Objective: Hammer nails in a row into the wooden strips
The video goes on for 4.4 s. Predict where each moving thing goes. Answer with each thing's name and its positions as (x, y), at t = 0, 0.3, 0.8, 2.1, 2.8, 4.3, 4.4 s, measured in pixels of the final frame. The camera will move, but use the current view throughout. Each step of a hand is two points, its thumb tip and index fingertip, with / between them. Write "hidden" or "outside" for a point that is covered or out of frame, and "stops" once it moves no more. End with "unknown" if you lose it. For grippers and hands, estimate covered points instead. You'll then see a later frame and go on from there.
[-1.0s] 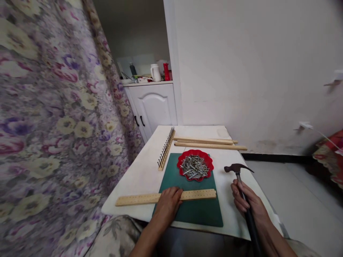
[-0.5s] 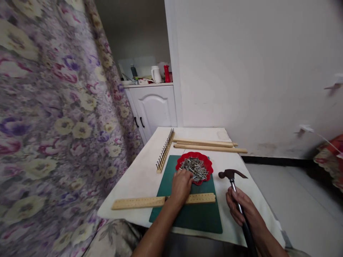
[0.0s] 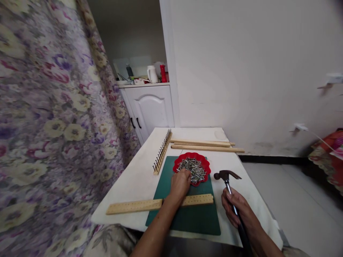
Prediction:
claw hammer with black handle: (234, 206) (233, 207) (228, 208) (237, 215) (235, 215) (232, 215) (232, 213)
steel nail: hidden (188, 172) (205, 191) (209, 193) stops
left hand: (190, 177)/(191, 178) (188, 172)/(190, 175) (203, 187)/(201, 189) (208, 189)/(210, 192) (208, 192)/(210, 195) stops
right hand: (226, 191)/(228, 203) (224, 192)/(226, 203) (217, 197)/(220, 197) (231, 196)/(225, 203) (229, 199)/(225, 207) (225, 200)/(220, 206) (226, 200)/(220, 205)

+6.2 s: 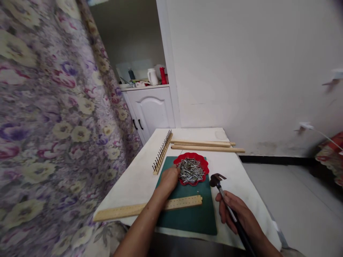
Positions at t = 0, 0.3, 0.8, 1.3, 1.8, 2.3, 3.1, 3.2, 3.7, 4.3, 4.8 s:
claw hammer with black handle: (229, 209) (230, 209) (228, 212) (226, 213) (228, 215) (229, 215) (222, 226) (221, 227) (217, 225) (229, 218) (228, 218)
steel nail: hidden (179, 173) (212, 209) (210, 207) (197, 199) (199, 198) (199, 201) (199, 200) (199, 199) (203, 193) (203, 193)
left hand: (178, 174)/(179, 177) (179, 177)/(182, 179) (210, 211)/(211, 216) (206, 206)/(206, 207) (196, 199)/(197, 203) (197, 199)/(199, 202) (197, 201)/(199, 206) (196, 202)/(199, 206) (196, 202)/(198, 207) (195, 204)/(197, 203) (193, 204)/(196, 200)
right hand: (224, 194)/(218, 200) (221, 197)/(218, 200) (217, 202)/(217, 198) (215, 202)/(216, 201) (217, 201)/(217, 202) (220, 200)/(217, 202) (212, 209)/(208, 214) (211, 209)/(208, 215) (209, 212)/(207, 217) (221, 202)/(217, 205) (221, 201)/(216, 206)

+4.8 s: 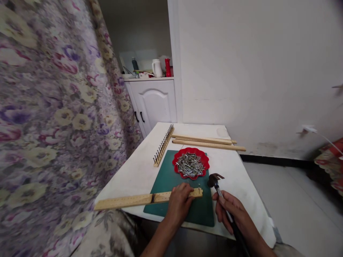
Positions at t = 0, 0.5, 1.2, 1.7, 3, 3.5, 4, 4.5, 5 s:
claw hammer with black handle: (227, 211) (228, 207) (227, 205) (226, 204) (230, 203) (230, 204) (230, 205) (220, 202) (216, 202)
left hand: (192, 197)/(195, 193) (193, 187)/(195, 186) (183, 169)/(183, 172) (181, 169)/(184, 170) (199, 179)/(200, 183) (199, 179)/(201, 182) (199, 180)/(201, 183) (197, 182)/(200, 184) (196, 183)/(199, 186)
right hand: (220, 195)/(215, 199) (223, 193)/(218, 197) (222, 192)/(217, 197) (222, 191)/(216, 195) (225, 189)/(219, 192) (224, 190)/(219, 194) (224, 191)/(219, 194) (211, 183)/(210, 190) (208, 188)/(205, 192)

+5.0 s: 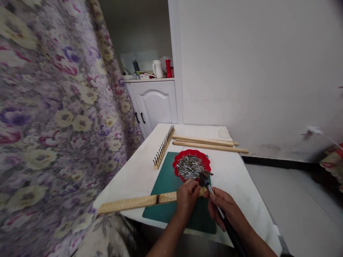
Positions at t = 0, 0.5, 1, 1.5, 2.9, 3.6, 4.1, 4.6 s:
claw hammer with black handle: (219, 209) (218, 211) (221, 206) (223, 203) (224, 201) (225, 205) (228, 204) (228, 204)
left hand: (198, 187)/(201, 190) (197, 188)/(200, 191) (198, 187)/(201, 189) (186, 179)/(188, 180) (200, 191)/(203, 196) (199, 191)/(199, 191) (201, 190)/(202, 194) (201, 191)/(203, 193)
right hand: (210, 193)/(207, 198) (209, 194)/(205, 197) (213, 191)/(209, 195) (216, 186)/(211, 190) (212, 185)/(214, 184) (215, 188)/(214, 189) (220, 186)/(217, 191) (222, 187)/(216, 192)

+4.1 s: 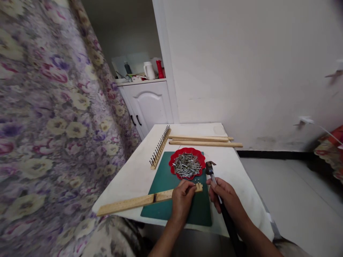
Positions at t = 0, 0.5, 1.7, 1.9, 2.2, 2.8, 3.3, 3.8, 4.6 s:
claw hammer with black handle: (219, 197) (218, 197) (214, 205) (217, 201) (216, 198) stops
steel nail: hidden hidden hidden hidden hidden hidden (183, 166) (200, 191) (190, 182)
left hand: (194, 186)/(196, 190) (195, 187)/(197, 189) (195, 188)/(197, 191) (194, 188)/(197, 190) (187, 186)/(190, 187) (183, 173)/(185, 175) (181, 171)/(183, 174) (196, 191)/(198, 196) (190, 183)/(190, 184)
right hand: (211, 180)/(209, 185) (212, 182)/(208, 187) (206, 190)/(202, 196) (210, 186)/(205, 191) (210, 182)/(205, 187) (208, 181)/(204, 187) (207, 182)/(204, 187) (205, 184)/(205, 184) (207, 183)/(206, 185)

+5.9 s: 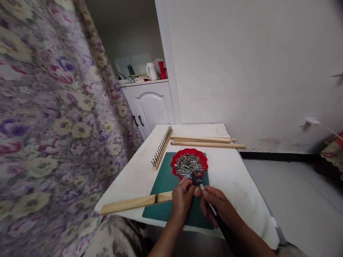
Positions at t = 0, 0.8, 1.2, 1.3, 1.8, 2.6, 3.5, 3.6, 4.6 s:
claw hammer with black handle: (212, 207) (209, 206) (215, 201) (215, 201) (214, 201) (216, 201) (219, 199) stops
steel nail: hidden hidden hidden hidden hidden (193, 185) (202, 192) (205, 195) (195, 187)
left hand: (194, 185)/(195, 189) (194, 187)/(195, 190) (186, 182)/(189, 182) (184, 177)/(186, 177) (185, 171)/(186, 174) (193, 187)/(194, 189) (200, 190)/(198, 192) (204, 197)/(202, 200) (194, 188)/(195, 191)
right hand: (202, 190)/(198, 195) (201, 190)/(198, 195) (207, 185)/(203, 190) (208, 185)/(204, 190) (206, 184)/(204, 190) (207, 185)/(207, 189) (208, 187)/(208, 183) (207, 188)/(209, 183) (208, 186)/(209, 185)

